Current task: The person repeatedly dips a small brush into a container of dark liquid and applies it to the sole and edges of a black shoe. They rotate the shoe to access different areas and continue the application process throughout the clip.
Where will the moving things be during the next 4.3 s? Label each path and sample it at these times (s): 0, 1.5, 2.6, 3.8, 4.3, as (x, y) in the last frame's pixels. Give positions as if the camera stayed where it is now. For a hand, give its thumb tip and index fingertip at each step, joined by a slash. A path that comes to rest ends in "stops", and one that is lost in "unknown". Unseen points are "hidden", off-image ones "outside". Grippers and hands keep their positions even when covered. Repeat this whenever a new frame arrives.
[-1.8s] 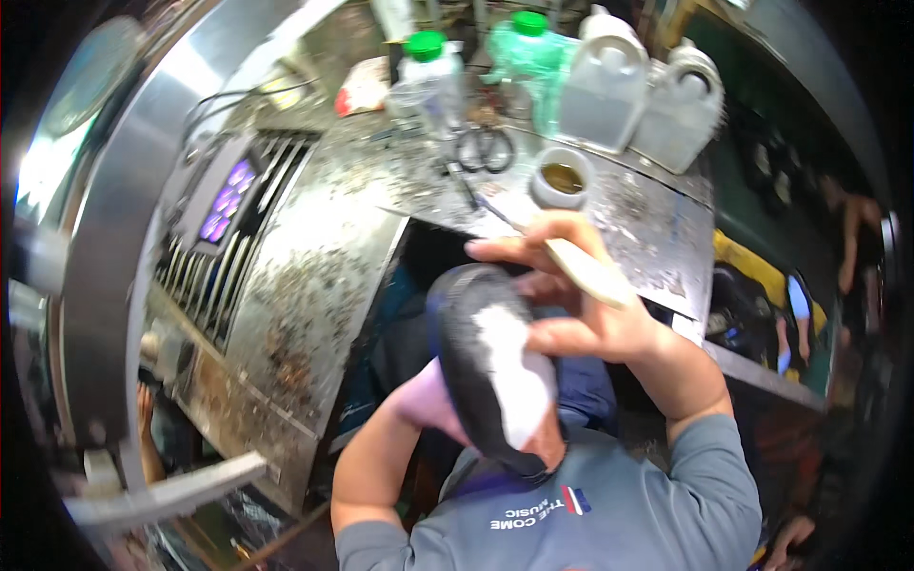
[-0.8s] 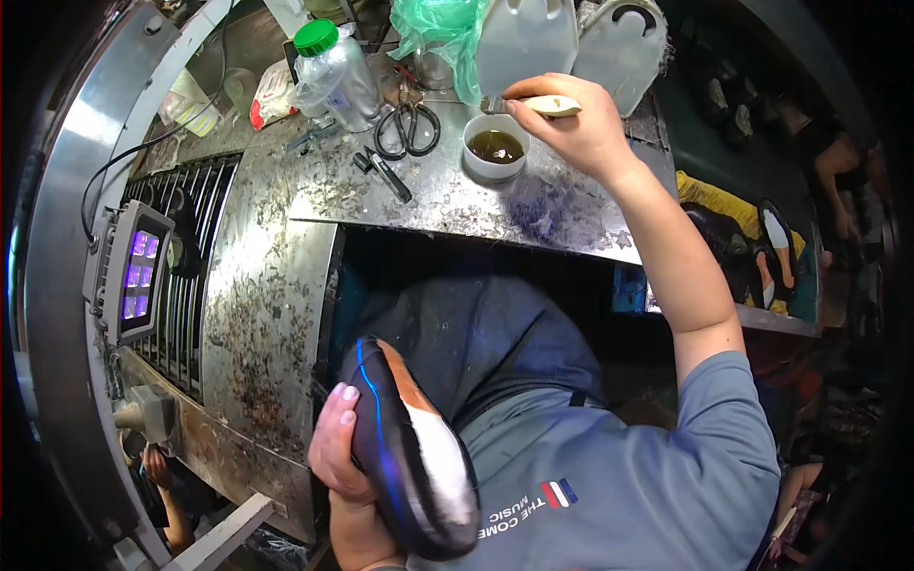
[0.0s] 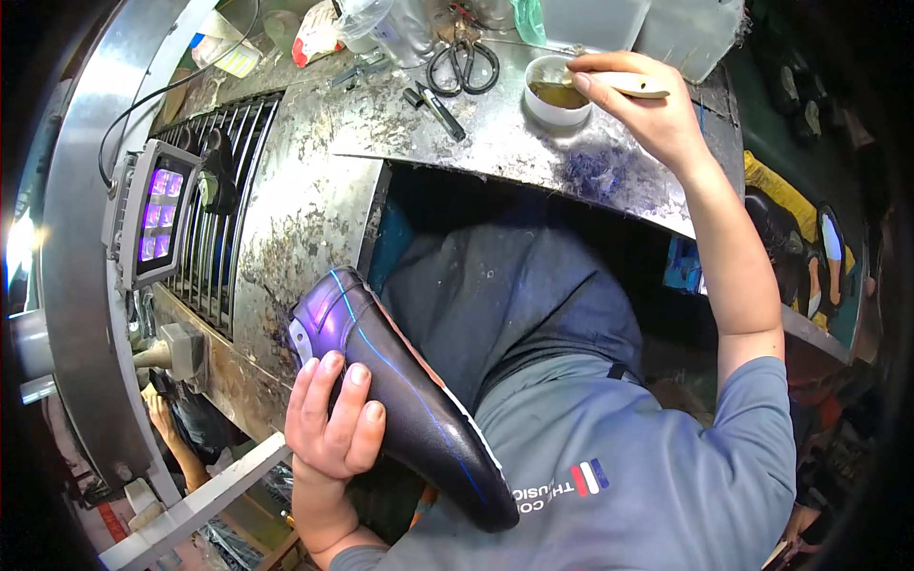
black leather shoe: (404, 397) (407, 415) (396, 393) (386, 359) (398, 375)
small brush with cream handle: (614, 84) (485, 311) (585, 374) (533, 319) (498, 328)
left hand: (372, 407)/(374, 401) (375, 424)/(381, 414) (365, 386)/(340, 350) (437, 429)/(376, 362) (419, 420)/(396, 361)
right hand: (582, 84)/(576, 67) (458, 360)/(446, 350) (521, 407)/(511, 400) (441, 330)/(419, 323) (441, 347)/(421, 333)

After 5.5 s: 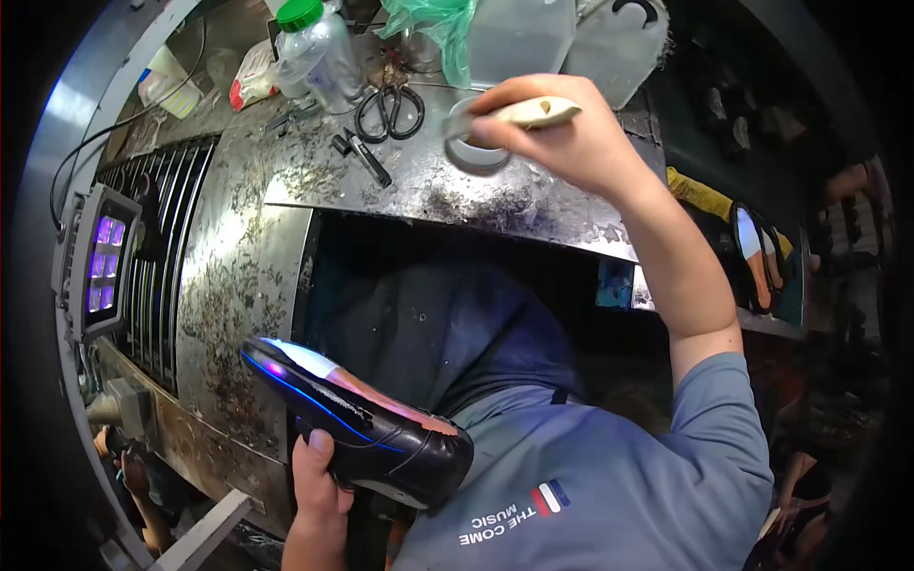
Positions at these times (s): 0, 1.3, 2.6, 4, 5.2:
black leather shoe: (364, 424) (359, 426) (340, 425) (352, 433) (359, 392)
small brush with cream handle: (514, 117) (463, 282) (461, 401) (541, 404) (513, 112)
left hand: (315, 434)/(337, 389) (322, 436)/(339, 399) (289, 424)/(322, 396) (336, 407)/(386, 371) (387, 392)/(420, 364)
right hand: (476, 129)/(476, 112) (429, 313)/(427, 296) (430, 422)/(420, 410) (444, 394)/(448, 384) (478, 124)/(477, 108)

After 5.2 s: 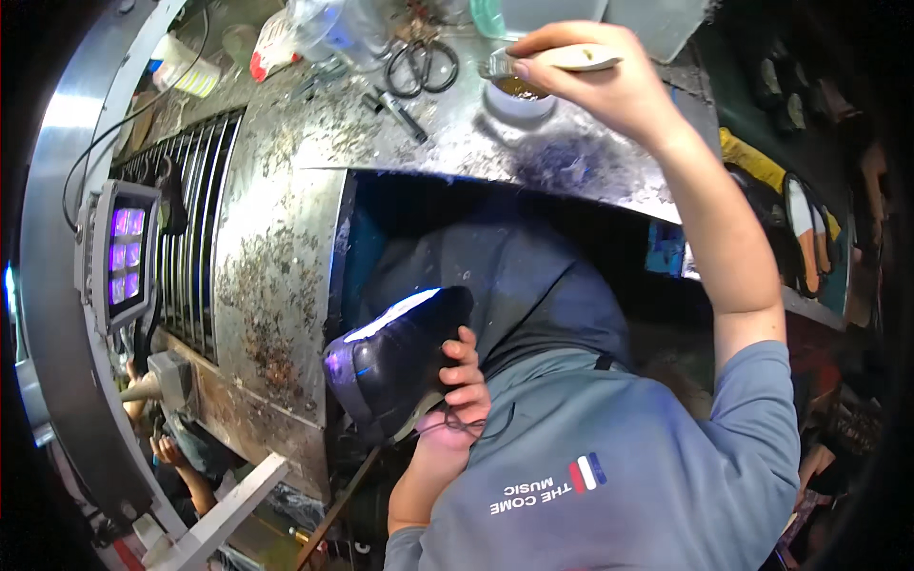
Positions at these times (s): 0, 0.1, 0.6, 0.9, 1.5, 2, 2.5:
black leather shoe: (397, 357) (395, 361) (371, 426) (370, 427) (362, 426) (376, 416) (384, 395)
small brush with cream handle: (554, 60) (527, 119) (440, 369) (445, 369) (462, 361) (465, 348) (469, 265)
left hand: (426, 357)/(461, 328) (425, 357)/(460, 329) (436, 358)/(437, 360) (440, 364)/(438, 368) (437, 371)/(434, 380) (435, 371)/(441, 379) (428, 385)/(461, 362)
right hand: (516, 73)/(514, 57) (499, 145)/(485, 122) (392, 381)/(392, 352) (410, 380)/(417, 355) (415, 393)/(406, 380) (446, 386)/(428, 375) (449, 302)/(426, 292)

